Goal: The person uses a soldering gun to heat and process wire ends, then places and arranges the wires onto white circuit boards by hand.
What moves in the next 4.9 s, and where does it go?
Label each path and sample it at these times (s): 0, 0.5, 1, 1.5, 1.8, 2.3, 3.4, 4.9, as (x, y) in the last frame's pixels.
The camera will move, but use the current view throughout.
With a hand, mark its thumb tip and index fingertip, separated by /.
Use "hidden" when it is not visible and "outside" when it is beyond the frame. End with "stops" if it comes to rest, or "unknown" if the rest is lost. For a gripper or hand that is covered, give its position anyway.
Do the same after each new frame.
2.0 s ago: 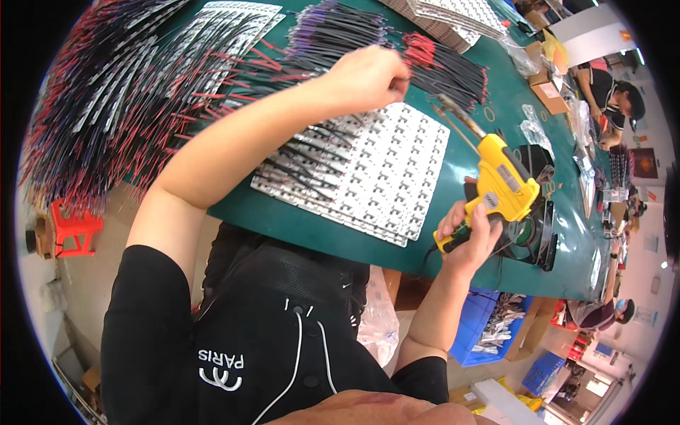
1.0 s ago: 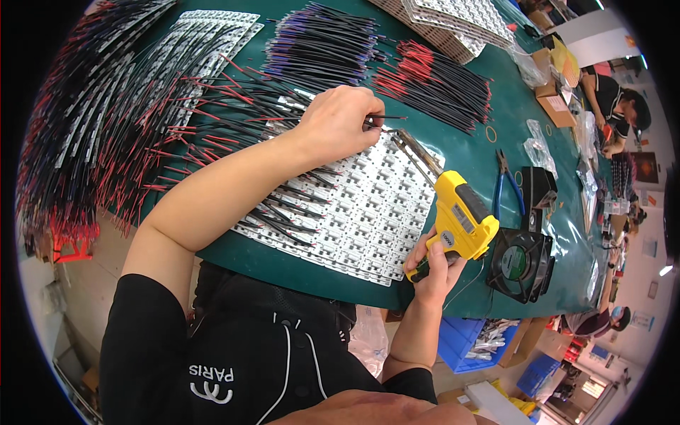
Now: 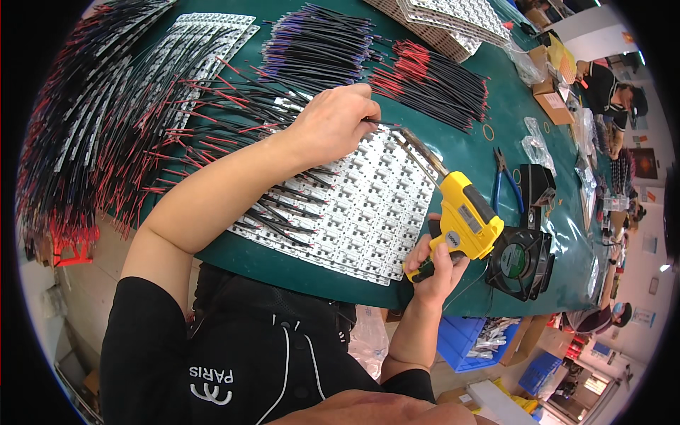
right hand: (437, 243)/(444, 216) (437, 240)/(435, 228) (435, 239)/(435, 226) (436, 241)/(435, 226) (435, 239)/(434, 225) (439, 244)/(437, 227) (431, 242)/(432, 227) (434, 245)/(438, 230)

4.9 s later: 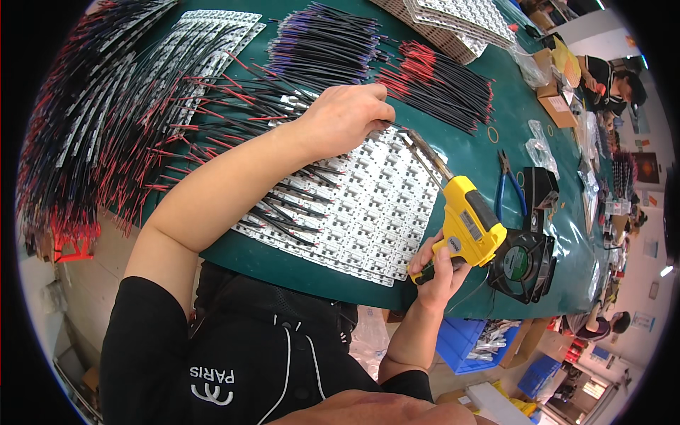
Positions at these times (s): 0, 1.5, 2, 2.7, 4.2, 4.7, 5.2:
yellow soldering gun: (467, 220) (488, 236) (458, 231) (459, 233) (451, 232) (453, 233) (448, 226)
black wire with red ends: (385, 123) hidden hidden hidden (310, 94) (324, 79) (320, 80)
left hand: (381, 127)/(384, 120) (382, 118)/(391, 108) (377, 131)/(376, 125) (371, 134)/(368, 134) (369, 131)/(377, 129) (368, 132)/(381, 131) (372, 133)/(375, 129)
right hand: (437, 247)/(441, 231) (457, 260)/(453, 228) (431, 254)/(428, 226) (431, 256)/(429, 229) (423, 256)/(423, 244) (426, 256)/(425, 244) (418, 252)/(421, 241)

